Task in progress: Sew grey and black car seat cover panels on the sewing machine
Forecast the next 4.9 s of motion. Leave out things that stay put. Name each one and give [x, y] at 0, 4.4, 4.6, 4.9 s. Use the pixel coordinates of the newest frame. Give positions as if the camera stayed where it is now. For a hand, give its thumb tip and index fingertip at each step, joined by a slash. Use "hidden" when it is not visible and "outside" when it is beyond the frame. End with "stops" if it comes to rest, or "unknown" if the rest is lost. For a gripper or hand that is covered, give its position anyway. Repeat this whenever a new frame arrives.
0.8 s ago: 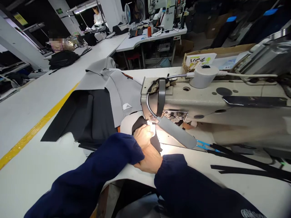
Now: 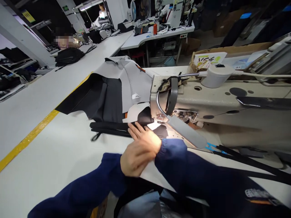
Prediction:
grey and black car seat cover: [116, 100] hidden hidden [121, 92]

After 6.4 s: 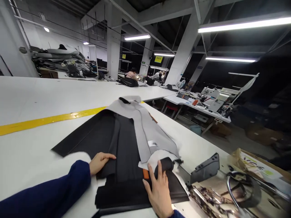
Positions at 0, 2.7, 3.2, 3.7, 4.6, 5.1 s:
grey and black car seat cover: [127, 148] [182, 194] [182, 194] [123, 173] [109, 178] [114, 160]
small curved grey and black fabric panel: hidden hidden outside [141, 126] [142, 144] [157, 152]

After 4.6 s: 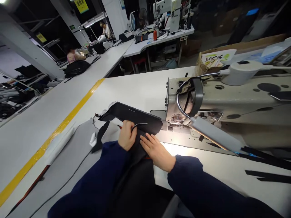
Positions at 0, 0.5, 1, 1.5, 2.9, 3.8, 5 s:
grey and black car seat cover: [109, 170] [105, 155] [102, 151] [101, 150] [107, 155] [103, 153] [107, 158]
small curved grey and black fabric panel: [104, 130] [131, 120] [136, 120] [138, 121] [143, 125] [144, 121] [147, 125]
left hand: [135, 127]/[134, 129] [151, 122]/[155, 117] [153, 129]/[156, 127] [154, 131]/[157, 130] [165, 136]/[169, 130] [162, 133]/[168, 133] [162, 142]/[166, 137]
right hand: [151, 152]/[140, 142] [150, 147]/[147, 138] [150, 146]/[147, 141] [151, 145]/[148, 142] [160, 149]/[158, 152] [155, 149]/[156, 151] [172, 147]/[170, 149]

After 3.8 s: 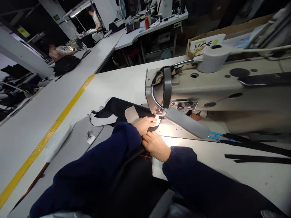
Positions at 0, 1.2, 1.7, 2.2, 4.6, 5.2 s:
grey and black car seat cover: [95, 148] [101, 153] [103, 152] [106, 153] [96, 135] [95, 137]
small curved grey and black fabric panel: [134, 116] [136, 119] [137, 119] [138, 118] [145, 107] [144, 104]
left hand: [151, 126]/[157, 126] [150, 135]/[155, 130] [155, 129]/[158, 129] [157, 130]/[160, 128] [149, 135]/[150, 124] [153, 123]/[156, 122]
right hand: [144, 141]/[145, 144] [159, 138]/[158, 140] [160, 151]/[152, 147] [164, 144]/[158, 147] [156, 129]/[158, 131] [157, 136]/[157, 136]

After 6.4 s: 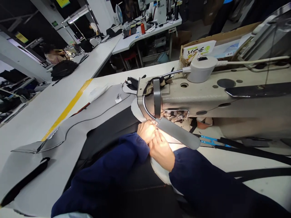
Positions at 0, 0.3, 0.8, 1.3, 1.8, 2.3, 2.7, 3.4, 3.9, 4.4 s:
grey and black car seat cover: [93, 139] [93, 141] [93, 142] [94, 148] [97, 149] [94, 152] [92, 148] [94, 147] [95, 146] [94, 148]
left hand: [157, 127]/[154, 128] [156, 127]/[154, 129] [152, 127]/[154, 126] [153, 128]/[154, 127] [154, 127]/[154, 128] [155, 130]/[156, 128] [147, 131]/[152, 126] [147, 119]/[152, 118] [149, 126]/[153, 126] [154, 131]/[154, 131]
right hand: [153, 144]/[150, 140] [152, 144]/[151, 143] [146, 146]/[144, 141] [152, 147]/[148, 142] [155, 144]/[148, 142] [154, 145]/[147, 142] [162, 159]/[154, 152] [153, 160]/[152, 145] [152, 152]/[152, 142] [156, 148]/[153, 141]

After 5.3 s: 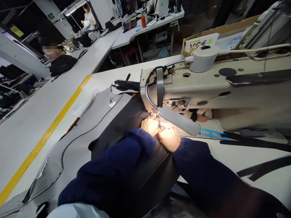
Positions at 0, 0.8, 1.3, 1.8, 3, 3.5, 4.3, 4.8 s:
grey and black car seat cover: [98, 140] [99, 143] [100, 137] [96, 139] [98, 124] [98, 127] [100, 128] [98, 126]
small curved grey and black fabric panel: [151, 116] [155, 121] [155, 119] [151, 122] [153, 120] [151, 117] [153, 119] [154, 121]
left hand: [158, 123]/[158, 122] [155, 131]/[156, 130] [157, 128]/[157, 127] [149, 133]/[151, 130] [155, 129]/[157, 129] [151, 121]/[153, 124] [156, 125]/[157, 125] [154, 129]/[155, 131]
right hand: [160, 131]/[157, 126] [152, 183]/[138, 172] unknown

